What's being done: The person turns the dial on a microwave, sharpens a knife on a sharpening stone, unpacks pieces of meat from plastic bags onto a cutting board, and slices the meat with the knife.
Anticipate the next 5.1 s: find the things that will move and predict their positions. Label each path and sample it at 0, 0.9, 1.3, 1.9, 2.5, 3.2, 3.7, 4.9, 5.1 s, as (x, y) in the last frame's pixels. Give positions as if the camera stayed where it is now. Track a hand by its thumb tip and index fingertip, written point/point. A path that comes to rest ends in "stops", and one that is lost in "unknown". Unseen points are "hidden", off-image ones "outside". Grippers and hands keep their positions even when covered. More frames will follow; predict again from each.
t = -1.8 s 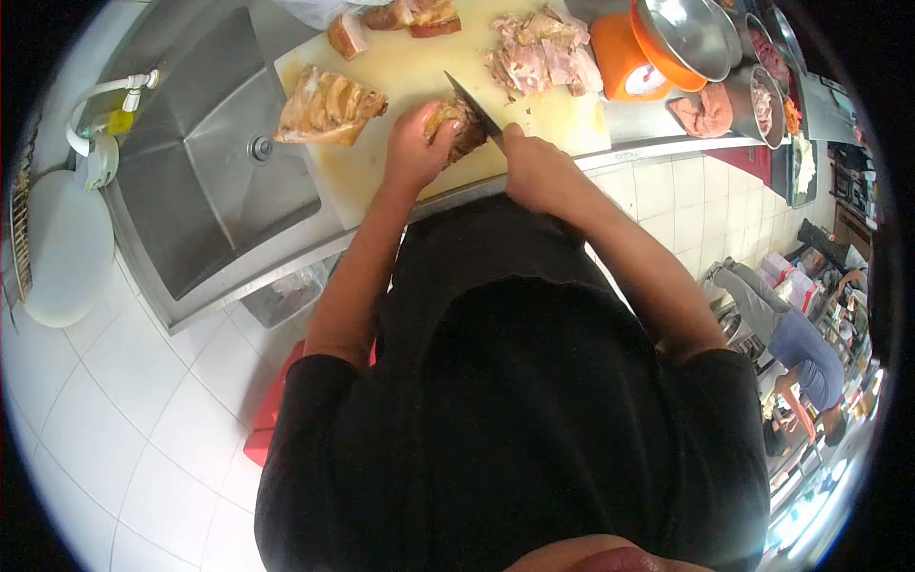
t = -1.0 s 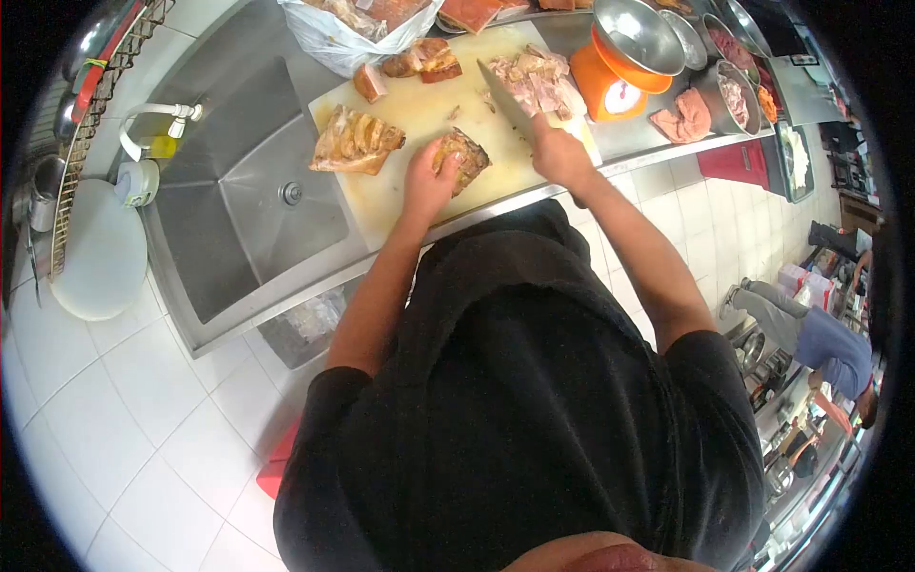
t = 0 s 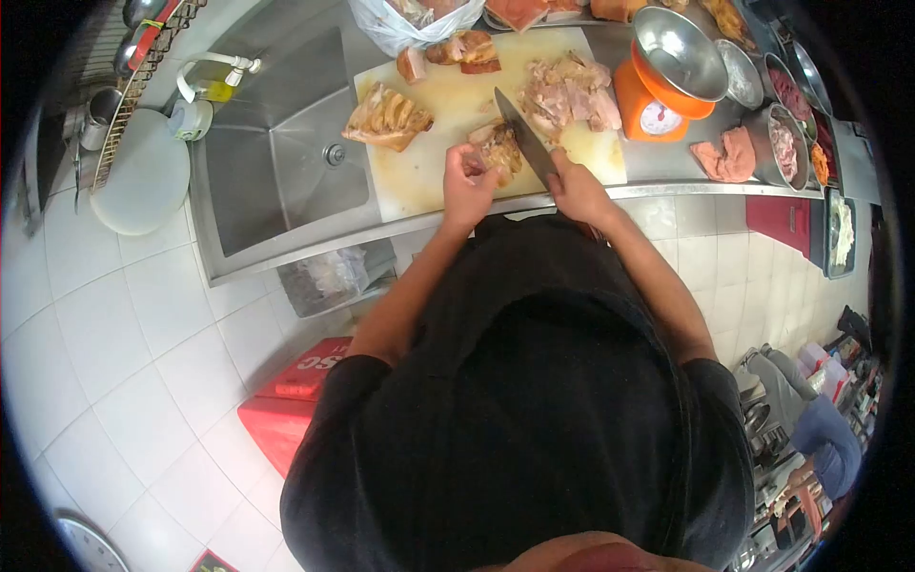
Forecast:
large kitchen knife: (526, 139) (545, 167) (537, 134) (547, 141) (548, 140) (536, 133) (533, 132) (496, 129) (480, 123)
small browned meat chunk: (497, 152) (491, 161) (504, 158) (520, 152) (525, 148) (521, 148) (507, 144) (481, 152) (482, 152)
left hand: (499, 170)/(473, 148) (475, 148)/(473, 141) (509, 152)/(478, 132) (530, 163)/(510, 125) (534, 161)/(520, 125) (527, 153)/(512, 119) (515, 147)/(496, 117) (470, 137)/(460, 125) (470, 135)/(458, 121)
right hand: (553, 178)/(555, 163) (577, 196)/(576, 184) (577, 182)/(574, 166) (590, 189)/(584, 173) (584, 192)/(578, 170) (570, 188)/(564, 169) (564, 172)/(558, 154) (542, 161)/(541, 157) (523, 158)/(517, 146)

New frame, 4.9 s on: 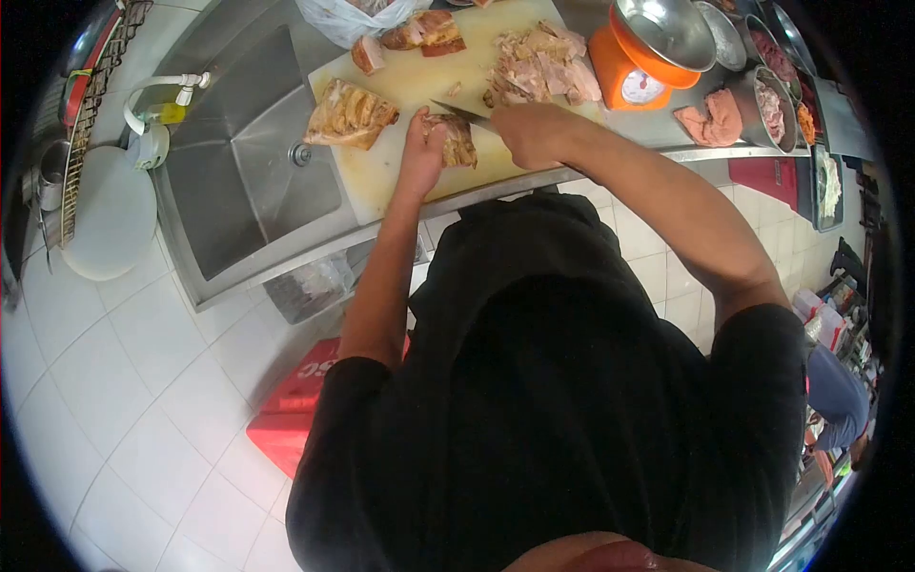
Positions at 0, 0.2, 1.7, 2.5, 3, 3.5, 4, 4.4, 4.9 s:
large kitchen knife: (469, 116) (450, 111) (496, 141) (520, 145) (551, 147) (520, 144) (495, 123) (489, 126) (475, 120)
small browned meat chunk: (455, 140) (455, 139) (447, 145) (456, 127) (506, 120) (488, 148) (479, 144) stops
left hand: (441, 126)/(428, 113) (440, 123)/(425, 109) (450, 151)/(407, 129) (461, 143)/(427, 123) (512, 145)/(497, 119) (503, 177)/(458, 136) (497, 172)/(456, 128) stops
right hand: (523, 146)/(520, 141) (501, 145)/(493, 131) (540, 165)/(535, 152) (557, 166)/(551, 153) (575, 165)/(569, 152) (557, 170)/(551, 157) (548, 166)/(543, 150) (543, 172)/(538, 154) (519, 158)/(518, 144)

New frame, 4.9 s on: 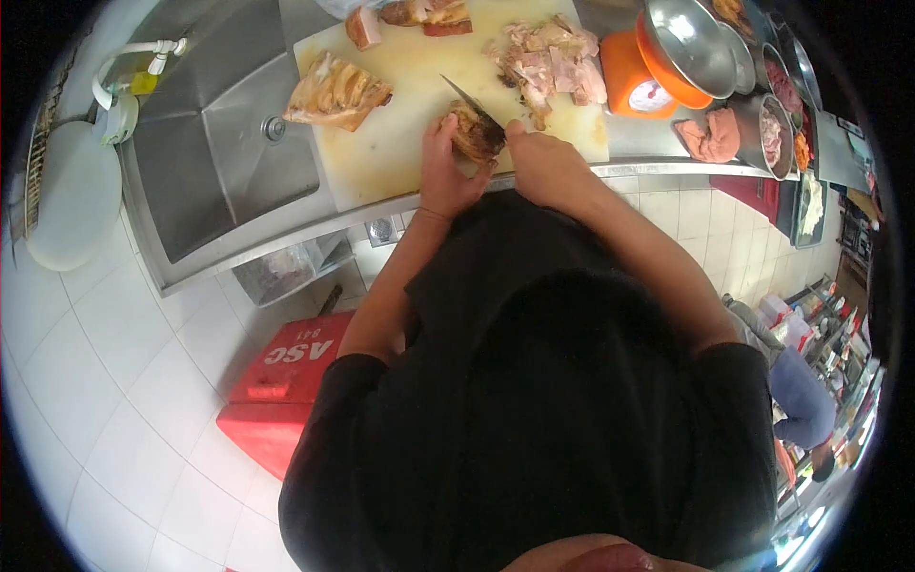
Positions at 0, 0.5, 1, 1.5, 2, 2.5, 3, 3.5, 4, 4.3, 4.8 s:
large kitchen knife: (479, 112) (498, 123) (552, 133) (608, 156) (652, 171) (646, 169) (625, 161) (612, 162) (568, 170) (512, 125) (458, 127)
small browned meat chunk: (473, 133) (473, 132) (441, 143) (679, 27) (704, 54) (711, 56) (714, 55) outside hidden hidden hidden
large ribbed meat slab: (336, 93) (336, 93) (336, 93) (336, 93) (336, 93) (336, 93) (336, 93) (336, 93) (336, 93) (336, 93) (361, 89)
left hand: (490, 163)/(455, 117) (487, 158)/(449, 113) (432, 144)/(409, 113) (699, 39)/outside (711, 72)/(721, 23) (712, 73)/(726, 31) (716, 72)/(725, 24) unknown
right hand: (522, 158)/(522, 143) (528, 155)/(527, 133) (583, 170)/(583, 153) (628, 201)/(627, 186) (661, 216)/(657, 199) (655, 208)/(652, 192) (643, 198)/(639, 184) (630, 206)/(632, 191) (590, 207)/(595, 194) (550, 153)/(553, 143) (490, 157)/(494, 149)

